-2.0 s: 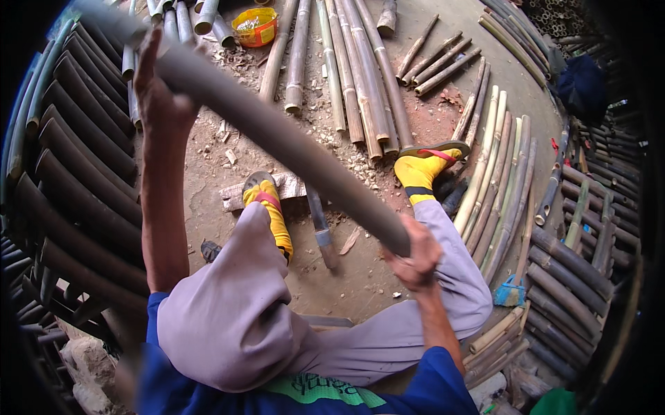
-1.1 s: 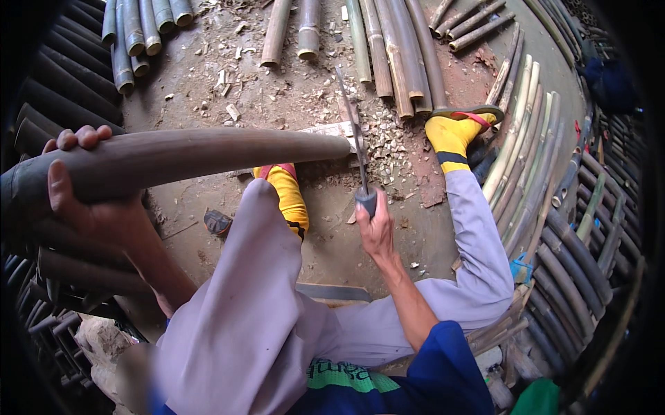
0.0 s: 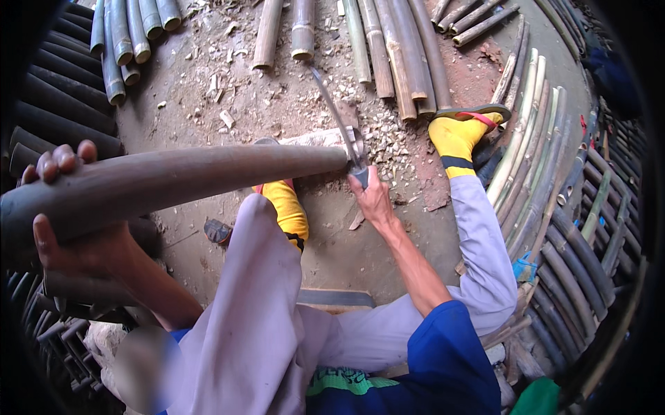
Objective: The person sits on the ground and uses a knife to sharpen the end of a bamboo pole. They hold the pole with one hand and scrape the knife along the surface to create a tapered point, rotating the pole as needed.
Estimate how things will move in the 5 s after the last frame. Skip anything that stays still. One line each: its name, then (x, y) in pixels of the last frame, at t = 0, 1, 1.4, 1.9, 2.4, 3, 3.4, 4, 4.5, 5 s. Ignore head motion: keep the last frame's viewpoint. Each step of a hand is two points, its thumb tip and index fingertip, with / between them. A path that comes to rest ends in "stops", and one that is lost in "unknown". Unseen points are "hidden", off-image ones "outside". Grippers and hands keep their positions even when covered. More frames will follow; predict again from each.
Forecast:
long dark bamboo pole: (171, 177) (176, 190) (174, 188) (173, 200) (175, 188) (176, 192) (172, 186) (175, 196) (176, 185) (173, 188)
large knife with gray handle: (344, 133) (361, 120) (362, 116) (344, 132) (345, 132) (357, 148) (343, 132) (354, 124) (366, 116) (342, 128)
left hand: (41, 232)/(37, 166) (57, 284)/(32, 204) (46, 236)/(40, 190) (56, 280)/(35, 213) (44, 237)/(37, 193) (51, 263)/(36, 203) (49, 249)/(38, 180) (53, 263)/(39, 204) (47, 231)/(41, 194) (55, 253)/(40, 202)

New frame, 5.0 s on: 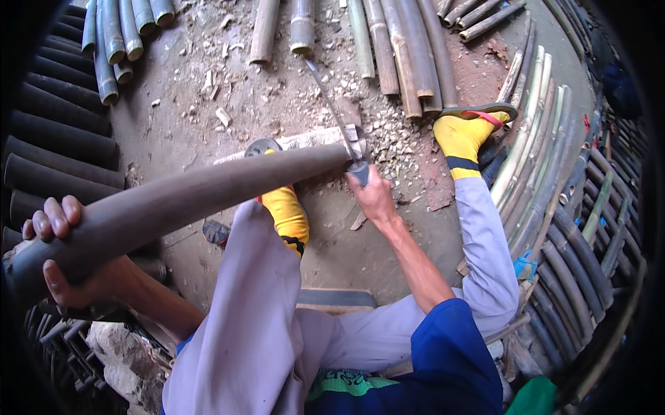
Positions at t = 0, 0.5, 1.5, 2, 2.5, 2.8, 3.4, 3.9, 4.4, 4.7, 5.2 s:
long dark bamboo pole: (166, 202) (166, 198) (168, 217) (96, 208) (205, 155) (261, 157) (286, 130) (53, 249) (94, 215) (91, 237) (86, 265)
large knife with gray handle: (341, 127) (345, 126) (339, 133) (393, 138) (486, 197) (524, 221) (602, 233) (377, 135) (362, 126) (359, 110) (363, 112)
left hand: (55, 282)/(34, 231) (43, 258)/(37, 212) (67, 317)/(34, 253) (67, 230)/(56, 188) (234, 136)/(245, 120) (296, 156)/(312, 139) (229, 153)/(205, 122) unknown
right hand: (349, 176)/(358, 175) (354, 178)/(359, 178) (351, 175)/(358, 177) (383, 181)/(376, 186) (436, 184)/(442, 174) (500, 196)/(502, 171) (603, 243)/(609, 162) (362, 155)/(383, 144) (348, 170)/(371, 157) (347, 157)/(369, 146) (364, 160)/(382, 146)

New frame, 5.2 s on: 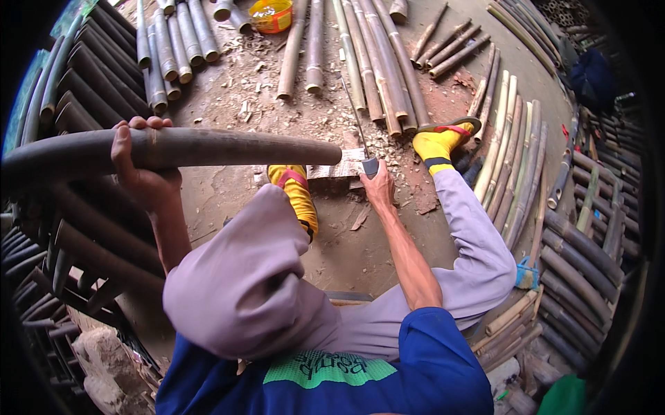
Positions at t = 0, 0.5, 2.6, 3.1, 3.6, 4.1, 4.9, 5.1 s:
long dark bamboo pole: (161, 147) (219, 129) (242, 131) (238, 143) (237, 140) (242, 139) (230, 147) (229, 149)
large knife with gray handle: (362, 135) (366, 160) (357, 160) (374, 146) (370, 159) (352, 154) (351, 159) (381, 140)
left hand: (122, 131)/(127, 119) (184, 103)/(186, 94) (181, 96)/(176, 81) (166, 129)/(167, 96) (158, 121)/(158, 94) (162, 140)/(166, 93) (146, 133)/(144, 102) (146, 127)/(143, 104)
right hand: (363, 172)/(377, 161) (366, 202)/(379, 193) (363, 200)/(371, 194) (363, 189)/(375, 183) (361, 185)/(372, 180) (360, 191)/(370, 186) (359, 200)/(369, 192) (360, 190)/(373, 181)

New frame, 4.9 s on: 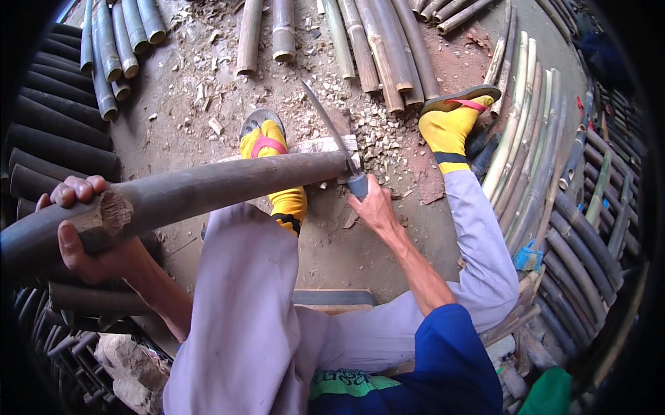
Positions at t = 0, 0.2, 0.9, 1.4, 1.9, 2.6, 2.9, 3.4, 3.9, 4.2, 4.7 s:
long dark bamboo pole: (166, 197) (168, 194) (169, 188) (170, 193) (168, 186) (172, 201) (172, 194) (169, 206) (98, 158) (214, 213) (257, 215)
large knife with gray handle: (339, 142) (375, 122) (348, 133) (375, 119) (348, 139) (363, 138) (355, 129) (351, 157) (383, 134) (352, 158) (239, 201)
left hand: (65, 240)/(50, 194) (62, 229)/(53, 188) (54, 223)/(47, 184) (59, 250)/(45, 193) (56, 237)/(49, 163) (59, 252)/(48, 199) (52, 229)/(44, 196) (53, 264)/(41, 217) (63, 224)/(66, 174) (170, 219)/(200, 177) (255, 289)/(254, 263)
right hand: (350, 194)/(362, 182) (351, 188)/(367, 176) (350, 191)/(365, 179) (347, 185)/(363, 173) (352, 190)/(366, 183) (350, 191)/(362, 182) (352, 189)/(366, 180) (344, 190)/(353, 183) (368, 193)/(381, 188) (341, 192)/(358, 172) (298, 212)/(299, 198)

